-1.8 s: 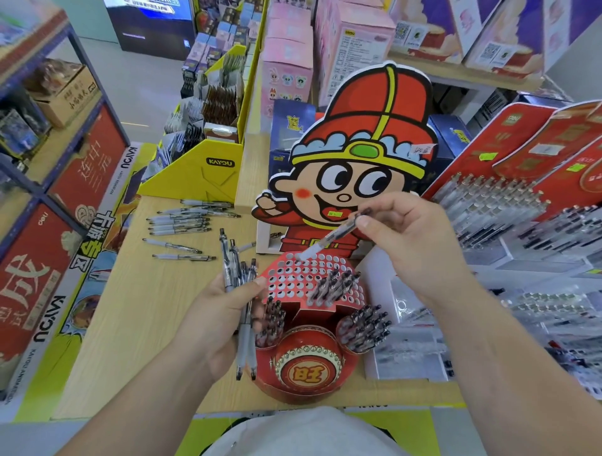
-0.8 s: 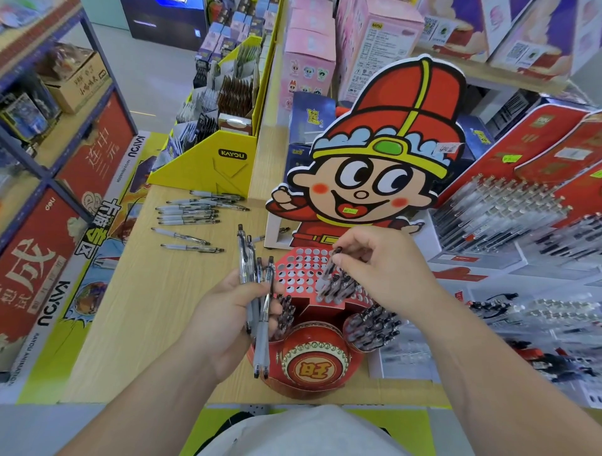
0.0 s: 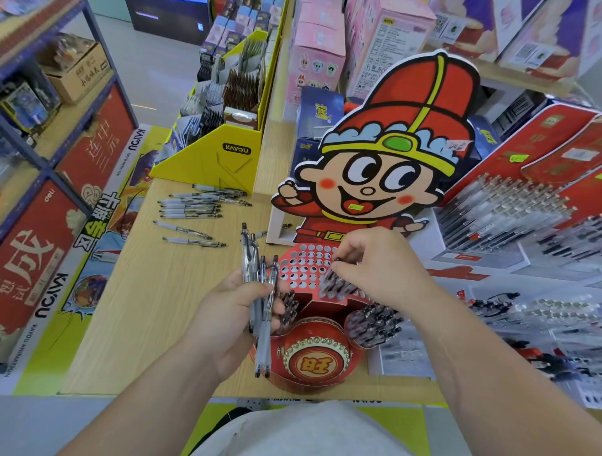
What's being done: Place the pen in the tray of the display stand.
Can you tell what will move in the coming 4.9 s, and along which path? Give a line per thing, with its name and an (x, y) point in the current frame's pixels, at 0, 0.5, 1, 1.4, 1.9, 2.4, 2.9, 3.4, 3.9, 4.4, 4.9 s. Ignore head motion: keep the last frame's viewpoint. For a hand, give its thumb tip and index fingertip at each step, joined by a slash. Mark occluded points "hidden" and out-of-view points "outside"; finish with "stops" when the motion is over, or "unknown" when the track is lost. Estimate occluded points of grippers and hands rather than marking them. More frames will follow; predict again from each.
small bunch of grey pens: (259, 297) (261, 298) (261, 297) (265, 297) (276, 291) (317, 268) (289, 267) (271, 275) (265, 280) (268, 280) (302, 278)
grey click pen: hidden (271, 311) (273, 310) (277, 310) (293, 311) (348, 280) (410, 231) (334, 262) (320, 272) (318, 275) hidden
left hand: (271, 288)/(279, 265) (280, 282)/(283, 261) (282, 283)/(286, 263) (286, 285)/(292, 267) (308, 285)/(312, 274) (339, 249)/(348, 252) (301, 247)/(315, 250) (280, 257)/(289, 255) (275, 261)/(283, 259) (280, 262)/(290, 258) (324, 265)/(332, 266)
right hand: (334, 263)/(336, 263) (332, 266)/(334, 266) (333, 267)/(336, 266) (334, 263)/(332, 261) (330, 247)/(330, 247) (379, 244)/(371, 244) (440, 217)/(440, 209) (329, 246)/(331, 244) (319, 260)/(320, 252) (316, 265)/(319, 258) (330, 244)/(325, 241)

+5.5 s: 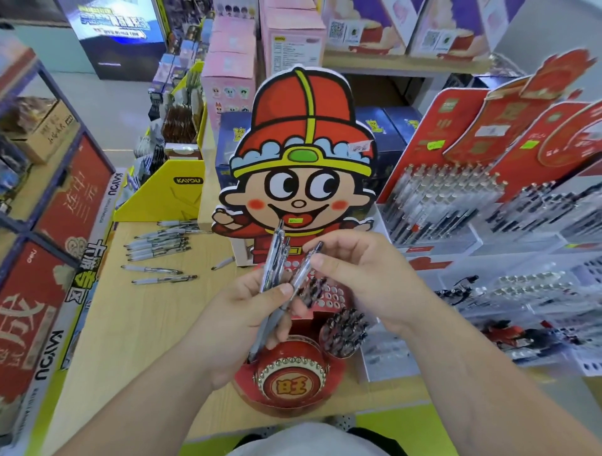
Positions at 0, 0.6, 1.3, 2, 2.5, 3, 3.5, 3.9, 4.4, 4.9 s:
small bunch of grey pens: (270, 287) (234, 279) (244, 284) (244, 287) (250, 287) (268, 285) hidden hidden hidden hidden
grey click pen: (294, 285) (357, 243) (325, 269) (319, 279) (318, 281) hidden hidden hidden hidden hidden
grey click pen: hidden hidden hidden hidden hidden (283, 273) (289, 266) (324, 237) (308, 269) (306, 280)
grey click pen: hidden hidden hidden hidden hidden hidden (256, 267) (240, 283) stops
left hand: (292, 286)/(299, 287) (250, 270)/(263, 271) (242, 261)/(271, 271) (242, 263)/(271, 271) (255, 265)/(275, 268) (291, 278)/(289, 279) (271, 264)/(277, 264) (241, 261)/(259, 267) stops
right hand: (311, 258)/(305, 253) (372, 223)/(376, 223) (324, 258)/(333, 256) (318, 261)/(313, 261) (316, 272)/(309, 266) (301, 248)/(292, 236) (320, 248)/(310, 238) (347, 226)/(339, 214) (312, 258)/(306, 249) (306, 271)/(298, 265)

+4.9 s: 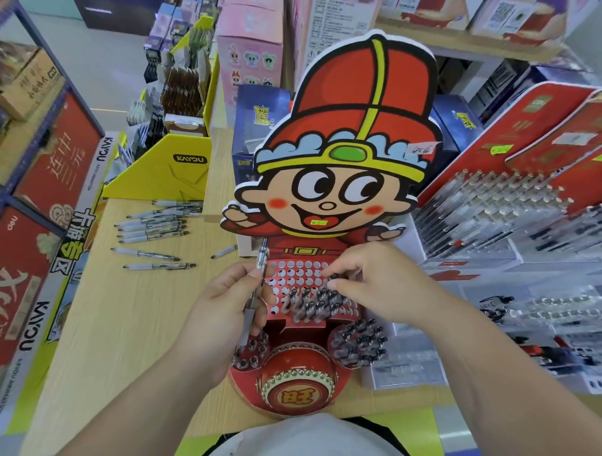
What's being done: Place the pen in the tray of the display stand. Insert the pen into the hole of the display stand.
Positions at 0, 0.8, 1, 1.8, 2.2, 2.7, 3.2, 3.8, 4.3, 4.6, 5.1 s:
grey click pen: (254, 293) (312, 281) (322, 277) (322, 278) (319, 279) (313, 289) (307, 294) hidden hidden hidden hidden
left hand: (256, 268)/(275, 278) (309, 268)/(333, 288) (322, 270)/(334, 281) (293, 288)/(300, 288) (295, 289)/(301, 290) (295, 289)/(299, 289) (295, 289)/(301, 291) (296, 285)/(300, 297) (287, 283)/(292, 286) (226, 286)/(231, 290) (80, 270)/(85, 247)
right hand: (326, 281)/(316, 272) (328, 261)/(315, 249) (339, 266)/(329, 251) (329, 261)/(321, 254) (326, 259)/(320, 254) (317, 277)/(309, 270) (308, 282)/(306, 278) (320, 285)/(307, 272) (313, 277)/(307, 274) (326, 265)/(312, 243) (134, 274)/(147, 252)

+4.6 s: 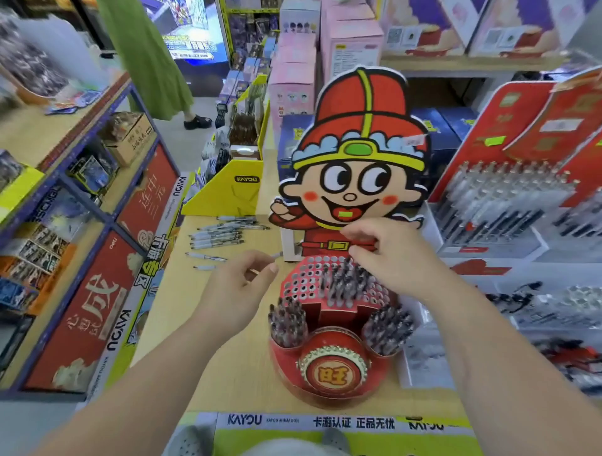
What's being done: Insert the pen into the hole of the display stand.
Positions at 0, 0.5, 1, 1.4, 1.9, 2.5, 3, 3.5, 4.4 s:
large bunch of grey pens: (216, 235) (216, 235) (216, 235) (216, 235) (222, 236) (219, 257) (220, 262) (216, 265) (208, 263)
grey click pen: (272, 255) (272, 255) (272, 255) (272, 255) (277, 245) (226, 274) (224, 275) (221, 270) (211, 261)
left hand: (271, 263)/(275, 266) (169, 257)/(172, 242) (163, 260)/(172, 239) (197, 252)/(210, 233) (198, 249)/(216, 238) (195, 254)/(211, 249) (207, 263)/(227, 244) (209, 262)/(221, 253) (208, 262)/(217, 262)
right hand: (351, 247)/(339, 230) (207, 254)/(216, 239) (206, 279)/(225, 269) (229, 256)/(256, 255) (242, 255)/(267, 266) (199, 284)/(201, 289) (213, 278)/(224, 284) (219, 267)/(221, 274) (209, 262)/(207, 263)

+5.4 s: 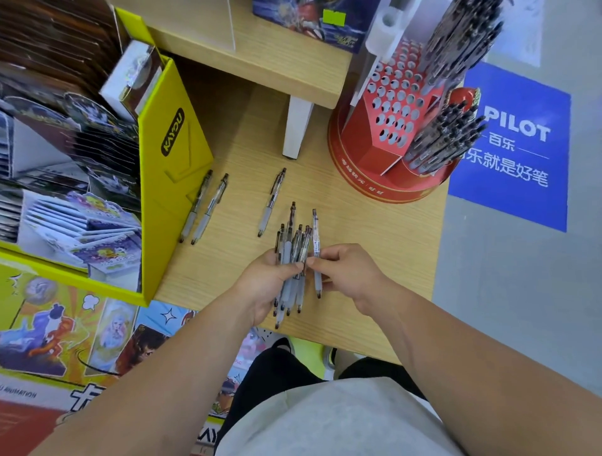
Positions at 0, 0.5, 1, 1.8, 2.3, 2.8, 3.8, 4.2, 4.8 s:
large bunch of grey pens: (291, 268) (305, 257) (391, 267) (523, 280) (498, 239) (521, 159) (490, 104) (467, 114) (457, 106)
grey click pen: (317, 253) (339, 236) (443, 192) (578, 191) (584, 164) outside outside outside (465, 11)
left hand: (303, 263)/(302, 257) (325, 270)/(321, 248) (408, 285)/(404, 262) (564, 289)/(522, 267) (533, 231)/(511, 213) (570, 140)/(506, 141) (529, 71)/(473, 85) (492, 83)/(437, 107) (468, 83)/(440, 89)
right hand: (307, 259)/(308, 265) (328, 240)/(329, 256) (436, 192)/(432, 210) (578, 202)/(583, 212) (596, 172)/(598, 144) outside outside outside outside

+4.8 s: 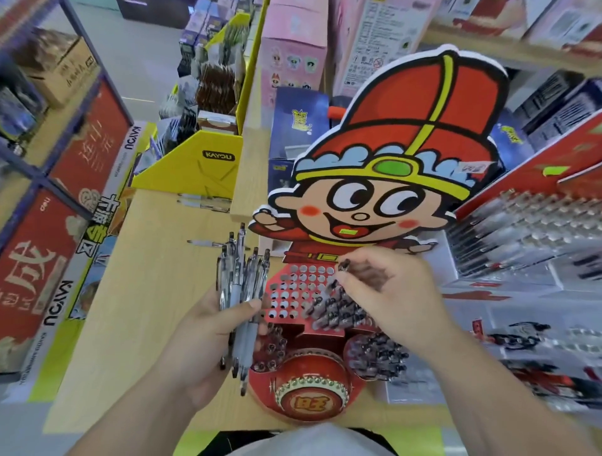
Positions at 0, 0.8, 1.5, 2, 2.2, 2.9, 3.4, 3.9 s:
large bunch of grey pens: (242, 303) (245, 309) (247, 320) (249, 334) (252, 336) (226, 311) (225, 312) (230, 314)
grey click pen: (328, 289) (321, 303) (321, 301) hidden hidden hidden hidden hidden
grey click pen: hidden hidden hidden hidden (269, 339) (317, 270) (311, 292) (310, 300)
left hand: (260, 303)/(261, 290) (264, 305)/(263, 290) (271, 318)/(268, 298) (273, 347)/(275, 318) (276, 349)/(280, 319) (245, 316)/(248, 292) (246, 311)/(247, 298) (249, 312)/(252, 296)
right hand: (339, 277)/(336, 268) (332, 288)/(327, 278) (326, 287)/(328, 286) (318, 274)/(308, 260) (292, 291)/(290, 272) (349, 245)/(351, 224) (323, 274)/(317, 264) (312, 289)/(308, 284)

